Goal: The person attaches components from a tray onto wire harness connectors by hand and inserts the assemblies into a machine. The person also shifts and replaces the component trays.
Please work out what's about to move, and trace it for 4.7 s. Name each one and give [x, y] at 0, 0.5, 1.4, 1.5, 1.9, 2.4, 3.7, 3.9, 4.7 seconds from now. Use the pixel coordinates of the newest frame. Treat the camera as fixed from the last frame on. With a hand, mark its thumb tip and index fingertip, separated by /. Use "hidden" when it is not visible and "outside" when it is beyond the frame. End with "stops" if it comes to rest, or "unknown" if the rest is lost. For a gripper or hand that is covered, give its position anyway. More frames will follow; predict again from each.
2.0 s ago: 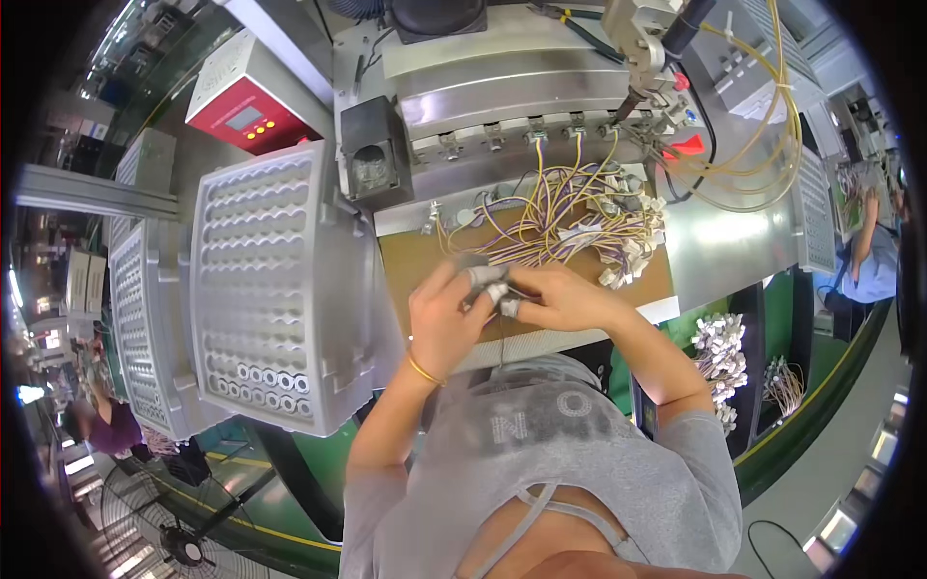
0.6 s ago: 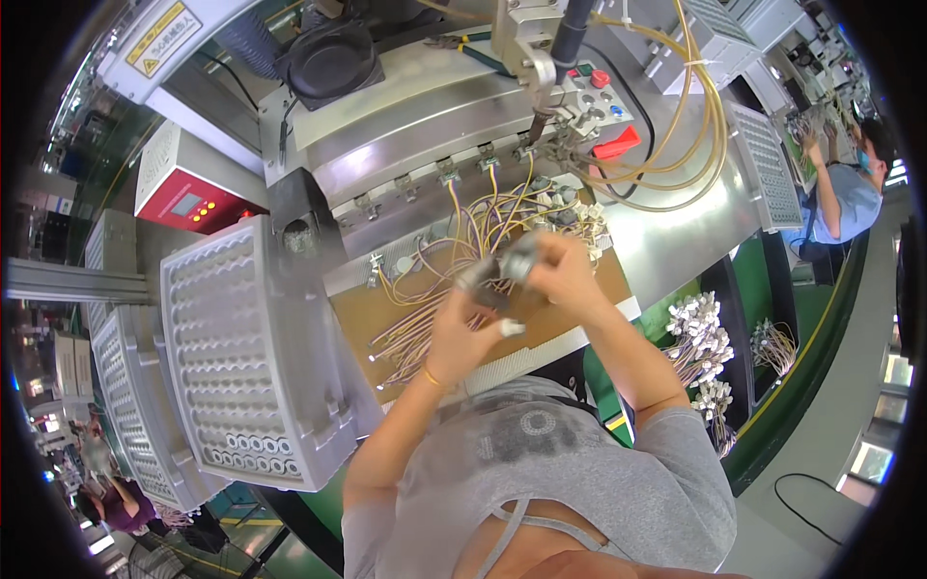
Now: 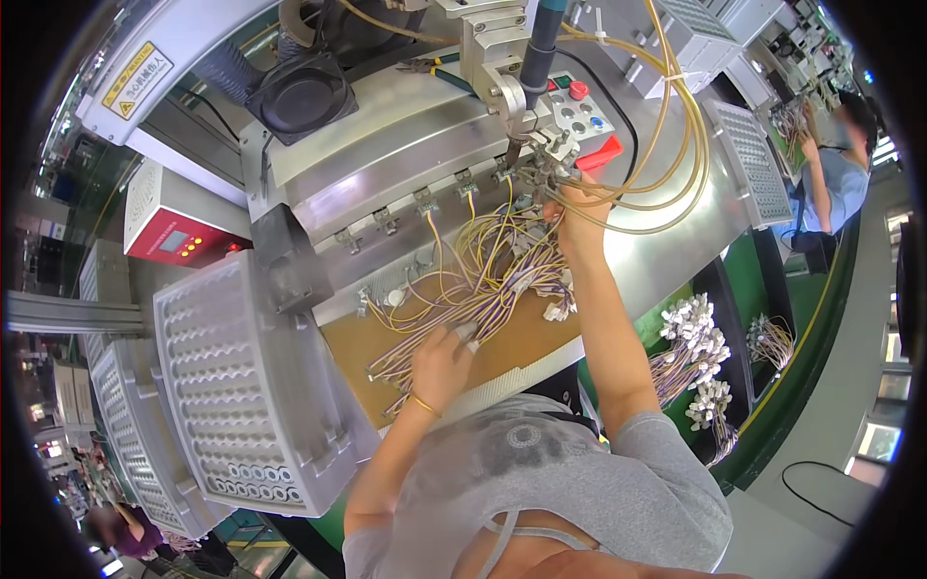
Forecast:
yellow and purple wire harness: hidden hidden [438, 328] [425, 333] [418, 300] [422, 318] [430, 278] [421, 285] [377, 276]
small round metal component: hidden hidden hidden hidden [227, 466] [343, 388] [377, 244] [367, 250] [360, 239]
left hand: [470, 344]/[471, 327] [449, 262]/[461, 247] [361, 369]/[354, 362] [355, 373]/[349, 371] [231, 461]/[227, 463] [345, 391]/[330, 365] [403, 353]/[403, 339] [395, 354]/[395, 342] [359, 374]/[353, 350]
right hand: [563, 179]/[560, 182] [581, 185]/[577, 189] [394, 350]/[377, 340] [386, 354]/[374, 346] [399, 330]/[391, 328] [388, 352]/[388, 351] [390, 247]/[389, 251] [378, 256]/[395, 264] [402, 342]/[392, 331]

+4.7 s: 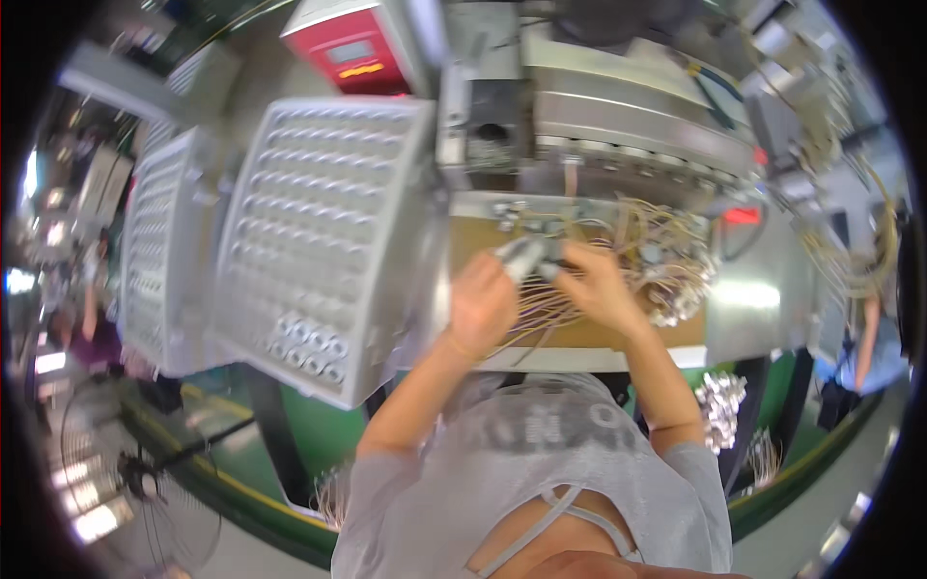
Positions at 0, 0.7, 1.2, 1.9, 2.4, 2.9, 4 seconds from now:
yellow and purple wire harness: [587, 261] [602, 266] [606, 273] [610, 278] [607, 287] [645, 245] [609, 206]
small round metal component: hidden [335, 296] [550, 272] [558, 277] [566, 279] [631, 206] hidden
left hand: [506, 277]/[526, 250] [343, 292]/[327, 262] [545, 289]/[543, 250] [549, 300]/[550, 259] [552, 291]/[557, 260] [555, 280]/[558, 248] [457, 303]/[463, 278]
right hand: [555, 269]/[548, 255] [563, 271]/[561, 264] [568, 272]/[569, 270] [573, 281]/[573, 275] [568, 294]/[570, 283] [615, 216]/[610, 217] [531, 295]/[527, 281]

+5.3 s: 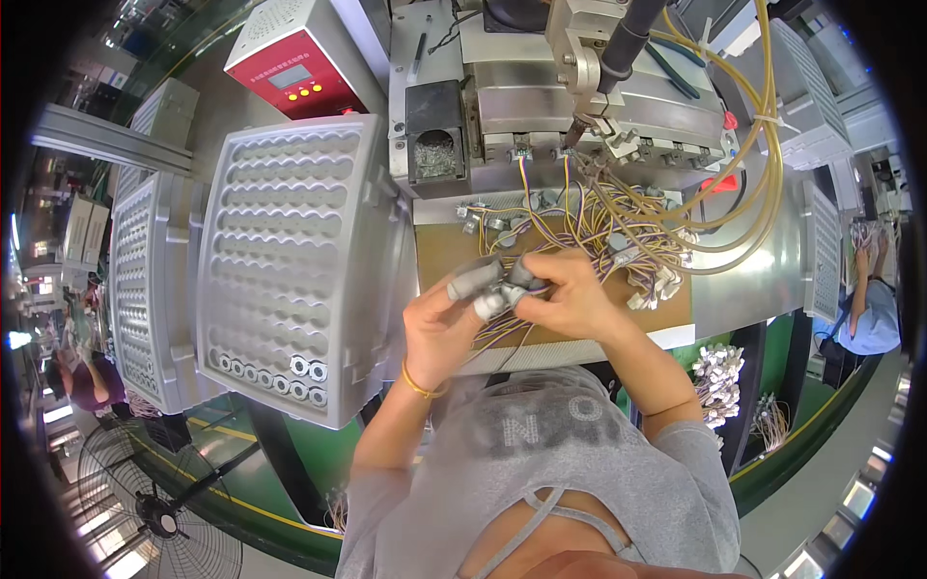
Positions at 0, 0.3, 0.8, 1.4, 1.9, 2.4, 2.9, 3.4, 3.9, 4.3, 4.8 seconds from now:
yellow and purple wire harness: [558, 281] [561, 280] [614, 220] hidden hidden hidden [613, 196] stops
yellow and purple wire harness: hidden hidden hidden hidden [596, 279] [587, 281] [594, 279] [601, 283] [604, 297] [626, 279] [649, 228]
small round metal component: [500, 292] [502, 280] [622, 172] hidden hidden hidden [609, 153] stops
small round metal component: hidden hidden hidden hidden [291, 368] [500, 294] [533, 285] [544, 290] [561, 302] [583, 278] [653, 179]
left hand: [493, 302]/[493, 268] [486, 273]/[495, 251] [519, 297]/[528, 285] [466, 309]/[471, 287] [285, 372]/[270, 358] [495, 304]/[494, 267] [526, 304]/[520, 258] [533, 312]/[531, 263] [544, 320]/[546, 282] [564, 291]/[569, 256] [540, 310]/[547, 292]
right hand: [517, 294]/[525, 287] [513, 283]/[509, 272] [623, 179]/[625, 185] [576, 254]/[581, 240] [561, 294]/[554, 284] [545, 286]/[542, 277] [552, 286]/[559, 287] [555, 291]/[569, 294] [562, 309]/[579, 307] [570, 286]/[560, 275] [644, 182]/[651, 195]

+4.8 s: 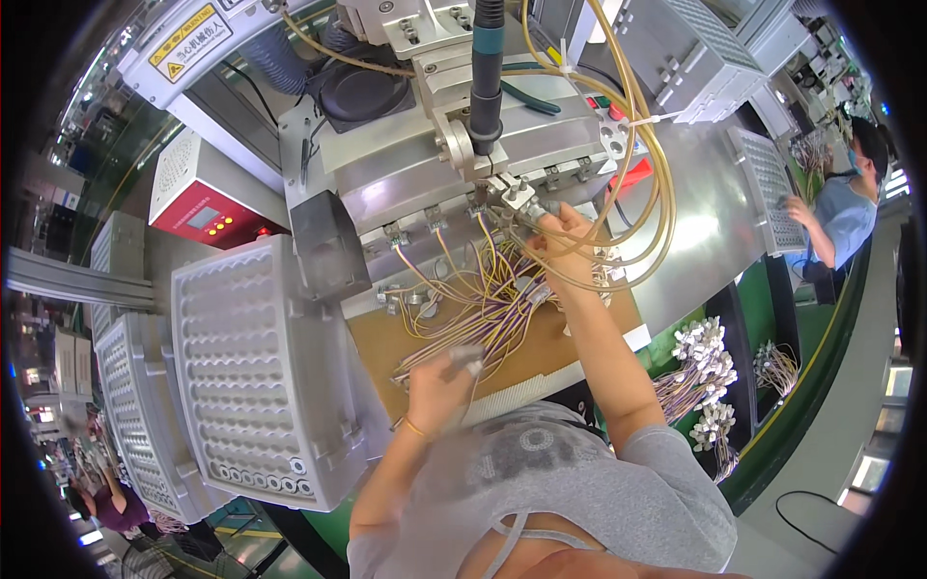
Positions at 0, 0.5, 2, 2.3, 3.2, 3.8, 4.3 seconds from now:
yellow and purple wire harness: [547, 261] hidden [524, 232] stops
yellow and purple wire harness: hidden hidden [458, 395] [458, 394] [491, 396] [486, 408] [492, 395]
small round metal component: [533, 213] hidden [513, 195] stops
small round metal component: hidden hidden [429, 370] [435, 368] [459, 363] [459, 364] [498, 333]
left hand: [475, 366]/[476, 348] [387, 389]/[390, 369] [438, 378]/[423, 342] [446, 379]/[430, 341] [446, 365]/[448, 351] [446, 358]/[455, 335] [482, 336]/[491, 307]
right hand: [537, 214]/[547, 224] [549, 237]/[547, 238] [464, 358]/[460, 352] [463, 358]/[462, 351] [626, 188]/[634, 173] [613, 206]/[612, 192] [499, 334]/[490, 326]

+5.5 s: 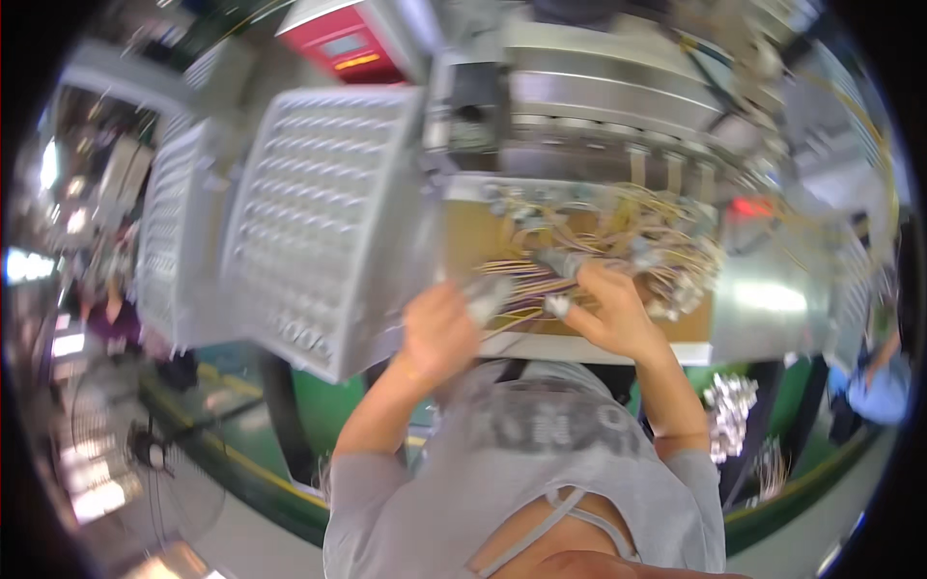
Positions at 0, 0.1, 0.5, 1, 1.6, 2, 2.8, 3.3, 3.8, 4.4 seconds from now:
yellow and purple wire harness: [587, 279] [567, 288] [566, 268] [574, 285] [576, 288] [572, 294] [628, 296] [684, 251] [686, 252] [701, 241]
small round metal component: hidden hidden [239, 306] [492, 276] [516, 270] [532, 285] [596, 280] [733, 212] [728, 211] [744, 195]
left hand: [473, 305]/[485, 298] [481, 310]/[481, 300] [247, 309]/[233, 304] [490, 290]/[490, 251] [511, 285]/[510, 244] [527, 307]/[527, 260] [587, 286]/[602, 253] [539, 290]/[546, 268] [517, 272]/[518, 275] [485, 278]/[494, 263]
right hand: [574, 293]/[570, 270] [547, 303]/[539, 285] [547, 277]/[531, 265] [544, 285]/[545, 278] [553, 281]/[554, 269] [551, 288]/[565, 284] [601, 282]/[595, 280] [749, 206]/[746, 207] [743, 208]/[741, 200] [750, 195]/[746, 189]

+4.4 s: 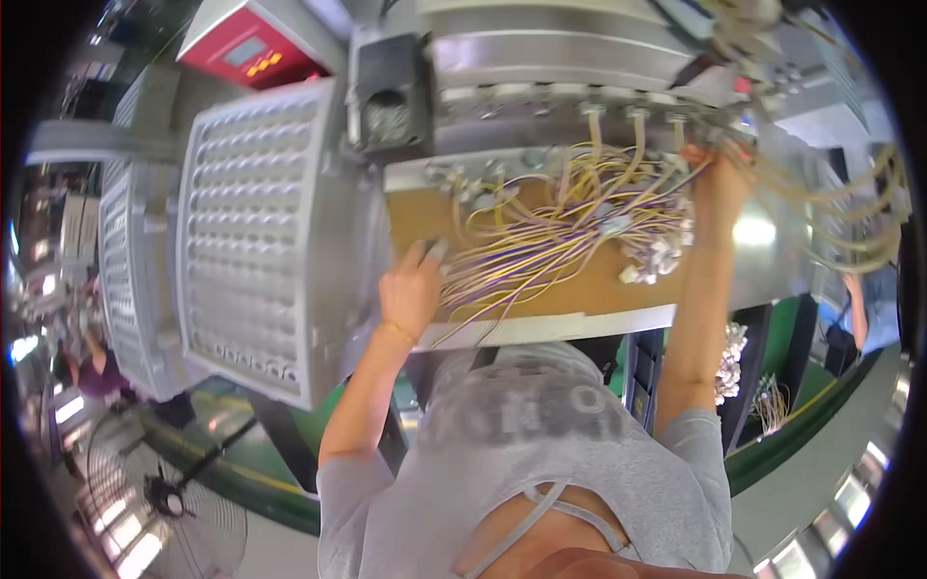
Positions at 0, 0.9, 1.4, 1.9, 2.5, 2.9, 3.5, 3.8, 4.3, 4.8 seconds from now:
yellow and purple wire harness: [666, 193] [625, 296] [608, 310] [596, 304] [646, 203] [659, 186] [666, 186] [666, 186] hidden hidden
yellow and purple wire harness: hidden hidden hidden hidden hidden hidden [524, 241] [528, 234] [523, 212] [526, 218]
small round metal component: [710, 139] [572, 288] [557, 305] [551, 278] [692, 152] [702, 136] hidden hidden hidden hidden
left hand: [435, 269]/[441, 252] [566, 301]/[579, 243] [542, 319]/[548, 279] [540, 273]/[557, 249] [462, 251]/[470, 225] [421, 254]/[424, 236] [436, 263]/[430, 249] [437, 252]/[438, 228] [292, 307]/[271, 280] [210, 354]/[195, 346]
right hand: [717, 138]/[712, 132] [589, 272]/[587, 261] [579, 311]/[592, 301] [570, 282]/[567, 271] [700, 146]/[696, 153] [714, 134]/[705, 125] [479, 252]/[489, 252] [491, 251]/[490, 245] [487, 232]/[475, 224] [479, 243]/[469, 231]

